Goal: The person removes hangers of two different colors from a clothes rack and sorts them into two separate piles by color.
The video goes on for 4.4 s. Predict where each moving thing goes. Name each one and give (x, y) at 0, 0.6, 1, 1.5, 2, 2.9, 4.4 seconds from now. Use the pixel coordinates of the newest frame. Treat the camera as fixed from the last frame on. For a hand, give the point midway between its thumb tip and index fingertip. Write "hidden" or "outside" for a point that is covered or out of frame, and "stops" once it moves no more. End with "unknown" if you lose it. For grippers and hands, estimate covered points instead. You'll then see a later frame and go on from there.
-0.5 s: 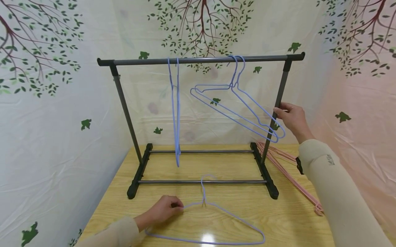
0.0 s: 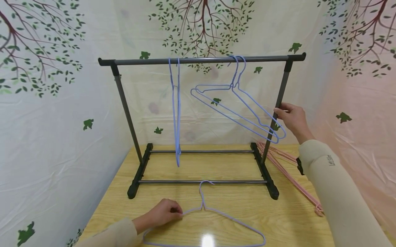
blue hanger with small hooks: (175, 116) (175, 116) (175, 116) (175, 116) (175, 116) (175, 116) (162, 120)
left hand: (184, 215) (182, 207) (173, 169) (161, 115) (172, 104) (178, 107) (158, 115)

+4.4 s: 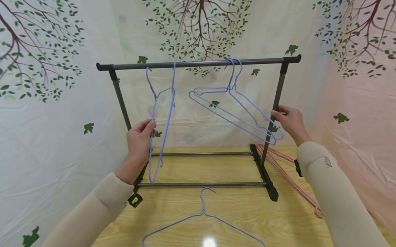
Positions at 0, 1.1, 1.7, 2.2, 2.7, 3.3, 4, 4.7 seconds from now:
blue hanger with small hooks: (161, 123) (149, 142) (149, 148) (153, 154) (164, 163) (176, 175) (192, 192) (204, 204)
left hand: (157, 119) (141, 149) (134, 155) (134, 158) (141, 167) (152, 179) (168, 191) (181, 196)

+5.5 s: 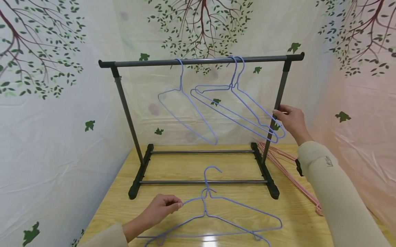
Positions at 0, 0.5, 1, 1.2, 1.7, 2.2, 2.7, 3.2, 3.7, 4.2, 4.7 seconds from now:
blue hanger with small hooks: (209, 211) (205, 219) stops
left hand: (183, 204) (181, 211) (184, 213) (184, 210) (178, 160) (174, 111) (186, 101) (193, 103) (192, 98) (196, 100) (193, 112)

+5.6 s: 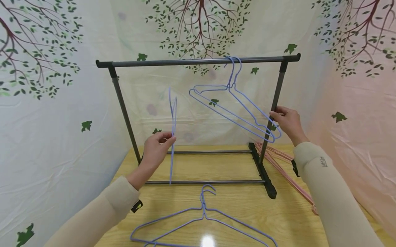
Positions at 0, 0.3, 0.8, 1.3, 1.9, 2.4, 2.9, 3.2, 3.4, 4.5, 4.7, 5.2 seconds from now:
plain blue wire hanger: (173, 132) (170, 137) (173, 141) (179, 156) (190, 172) (197, 193) (203, 214) (202, 221) stops
left hand: (176, 136) (169, 142) (160, 143) (162, 152) (172, 169) (179, 185) (184, 204) (184, 208) (184, 210) (193, 165) (199, 147) (217, 113)

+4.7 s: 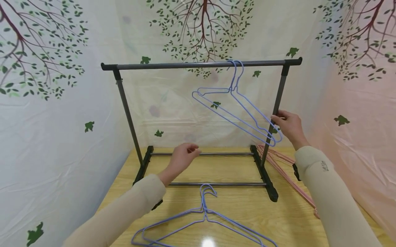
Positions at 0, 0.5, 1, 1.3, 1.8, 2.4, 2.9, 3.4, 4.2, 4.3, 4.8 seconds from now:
blue hanger with notched shoulders: (232, 107) (232, 107) (232, 107) (232, 107) (233, 108) (224, 104) (216, 105) (205, 116) (187, 137) (185, 140) (179, 145)
left hand: (201, 149) (219, 115) (239, 106) (244, 106) (245, 107) (237, 104) (230, 107) (217, 118) (193, 139) (191, 141) (181, 148)

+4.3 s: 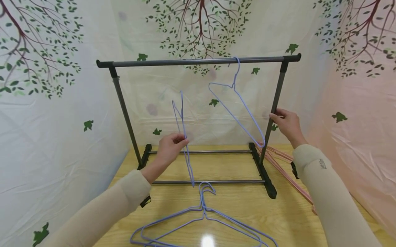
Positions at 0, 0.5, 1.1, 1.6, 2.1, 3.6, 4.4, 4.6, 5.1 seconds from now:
blue hanger with notched shoulders: (184, 138) (178, 143) (177, 146) (186, 157) (189, 161) (199, 205) (201, 218) (202, 220) (202, 223)
left hand: (189, 140) (180, 147) (172, 150) (172, 154) (174, 160) (179, 199) (184, 210) (185, 210) (184, 203)

